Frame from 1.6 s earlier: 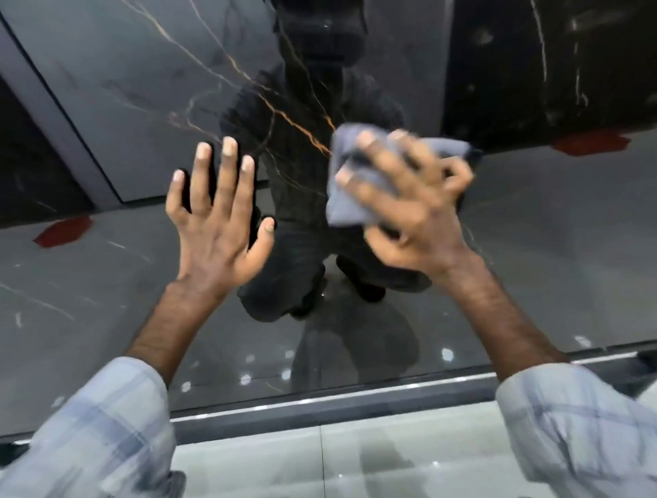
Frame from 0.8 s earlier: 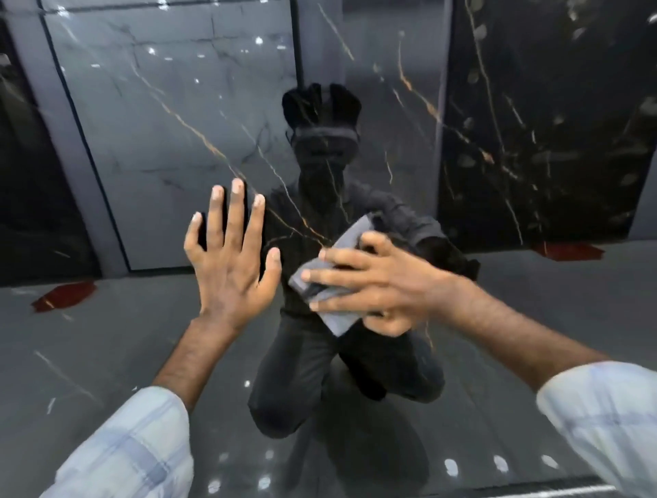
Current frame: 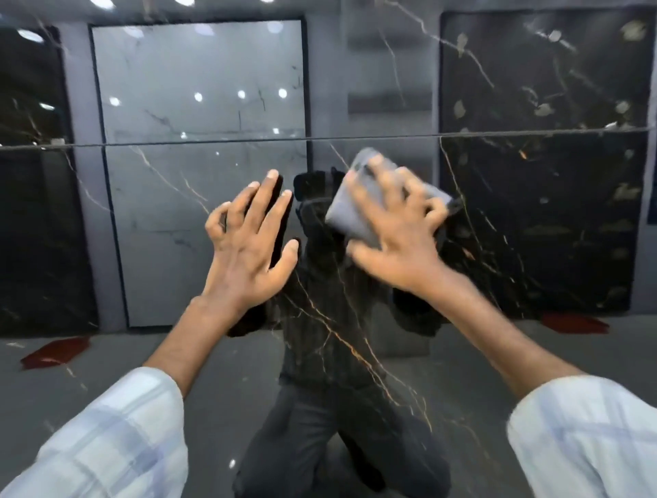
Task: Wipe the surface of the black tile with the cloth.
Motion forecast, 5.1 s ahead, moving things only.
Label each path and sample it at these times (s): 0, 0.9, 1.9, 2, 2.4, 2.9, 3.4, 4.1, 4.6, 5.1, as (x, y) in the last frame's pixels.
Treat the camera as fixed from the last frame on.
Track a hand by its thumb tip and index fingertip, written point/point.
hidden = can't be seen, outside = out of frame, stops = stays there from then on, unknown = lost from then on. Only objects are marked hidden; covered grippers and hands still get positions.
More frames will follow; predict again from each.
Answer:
gray-blue cleaning cloth: (378, 199) (404, 176) (448, 162) (442, 188) (456, 203) (426, 308) (435, 297) (447, 378) (498, 410) outside
left hand: (287, 240)/(276, 193) (294, 241)/(281, 193) (354, 288)/(356, 238) (354, 289)/(356, 239) (354, 286)/(356, 237) (357, 341)/(357, 289) (358, 346)/(358, 297) (370, 424)/(380, 371) (364, 432)/(371, 387) outside/(389, 448)
right hand: (354, 241)/(351, 179) (378, 225)/(370, 175) (426, 199)/(432, 148) (415, 216)/(419, 164) (427, 231)/(440, 181) (416, 329)/(402, 288) (415, 321)/(411, 281) (412, 408)/(427, 367) (462, 417)/(506, 394) outside

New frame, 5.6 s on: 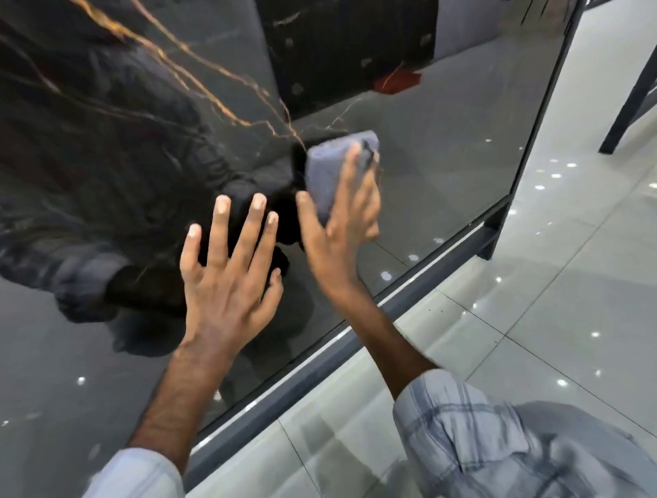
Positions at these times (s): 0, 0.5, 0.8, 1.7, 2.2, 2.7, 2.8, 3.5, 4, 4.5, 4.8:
gray-blue cleaning cloth: (339, 173) (366, 206) (390, 274) (368, 164) (426, 179) (420, 197) (423, 196) (381, 149) (391, 1) outside outside
left hand: (270, 263)/(261, 209) (310, 265)/(296, 211) (344, 236)/(341, 178) (346, 213)/(339, 149) (345, 207)/(317, 163) (348, 210)/(333, 160) (348, 210)/(333, 162) (304, 158)/(261, 94) (273, 86)/outside outside outside
right hand: (301, 190)/(355, 149) (338, 215)/(383, 176) (385, 256)/(397, 243) (359, 187)/(354, 152) (403, 194)/(435, 162) (409, 192)/(441, 177) (398, 200)/(439, 167) (378, 179)/(373, 122) (384, 61)/outside outside outside

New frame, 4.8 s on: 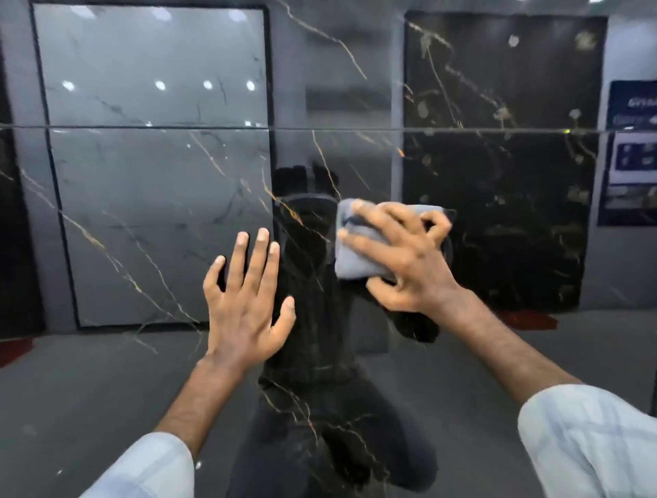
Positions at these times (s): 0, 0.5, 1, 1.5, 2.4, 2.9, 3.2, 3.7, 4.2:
gray-blue cleaning cloth: (382, 236) (347, 148) (392, 189) (477, 152) (449, 178) (471, 163) (468, 204) (495, 182) (494, 272)
left hand: (285, 293)/(265, 241) (281, 240)/(261, 187) (341, 238)/(336, 179) (350, 244)/(344, 187) (380, 283)/(386, 228) (379, 283)/(385, 229) (379, 282)/(384, 228) (379, 312)/(388, 262) (375, 357)/(381, 307)
right hand: (374, 270)/(346, 229) (322, 207)/(298, 150) (390, 226)/(356, 177) (454, 194)/(454, 135) (423, 194)/(409, 158) (464, 161)/(461, 126) (449, 214)/(434, 180) (478, 185)/(484, 150) (485, 271)/(503, 244)

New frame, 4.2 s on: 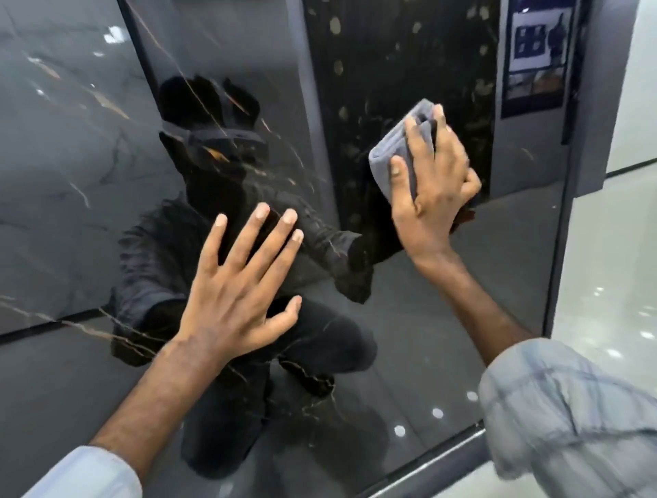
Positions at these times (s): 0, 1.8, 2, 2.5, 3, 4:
gray-blue cleaning cloth: (409, 152) (415, 449) (420, 379) (397, 457) (421, 371) (458, 328)
left hand: (292, 284)/(285, 223) (325, 422)/(325, 377) (326, 422)/(326, 378) (328, 423)/(326, 377) (365, 409)/(370, 364) (400, 363)/(403, 320)
right hand: (398, 152)/(414, 114) (443, 428)/(444, 439) (419, 377)/(442, 359) (417, 448)/(427, 445) (414, 376)/(435, 354) (456, 336)/(475, 312)

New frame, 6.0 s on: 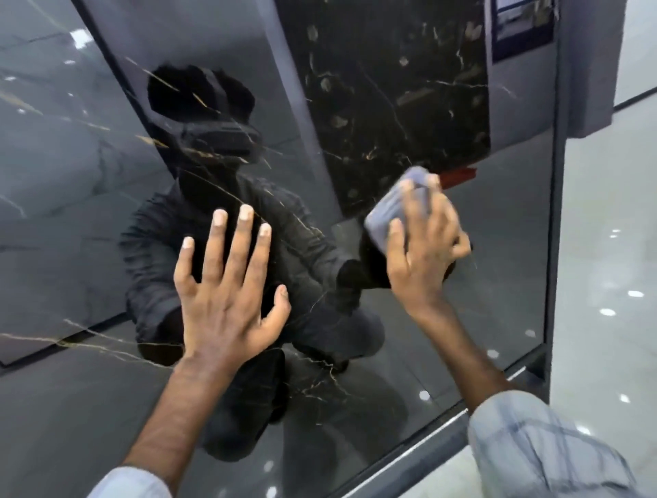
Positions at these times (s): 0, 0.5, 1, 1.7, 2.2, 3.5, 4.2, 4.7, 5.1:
gray-blue cleaning cloth: (406, 211) (353, 167) (265, 225) (298, 47) outside outside outside (454, 30) outside
left hand: (273, 281)/(253, 223) (258, 281)/(238, 211) (217, 246)/(167, 158) (152, 120)/(64, 22) (169, 86)/(94, 3) (407, 68)/outside (404, 90)/(374, 1) (403, 88)/outside (404, 93)/(378, 11)
right hand: (394, 218)/(405, 184) (322, 187)/(327, 136) (267, 257)/(222, 237) (261, 59)/outside (170, 6)/outside outside outside (443, 51)/outside outside

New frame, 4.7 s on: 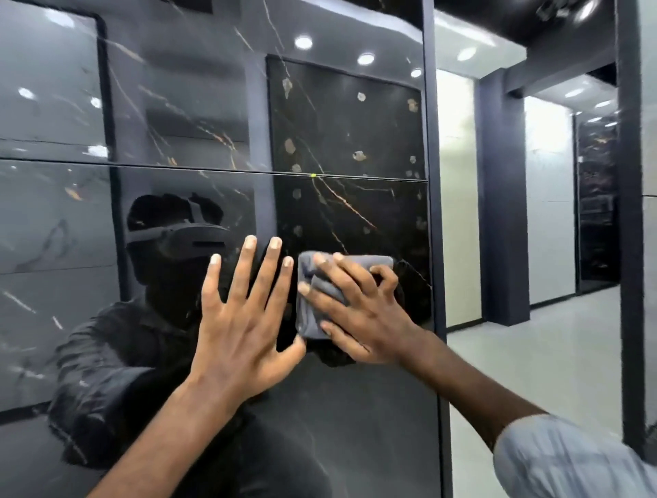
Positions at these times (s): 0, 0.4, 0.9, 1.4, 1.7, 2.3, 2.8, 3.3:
gray-blue cleaning cloth: (339, 292) (380, 260) (393, 196) (408, 194) (415, 249) (414, 301) (398, 348) (410, 414)
left hand: (292, 323)/(277, 256) (292, 328)/(279, 264) (294, 333)/(282, 271) (294, 331)/(283, 270) (294, 331)/(282, 270) (291, 361)/(289, 298) (302, 437)/(309, 372) (304, 479)/(318, 414)
right hand: (330, 302)/(314, 265) (379, 263)/(388, 229) (390, 197)/(395, 167) (400, 195)/(406, 168) (411, 254)/(418, 224) (407, 307)/(428, 278) (378, 369)/(391, 334) (397, 425)/(418, 393)

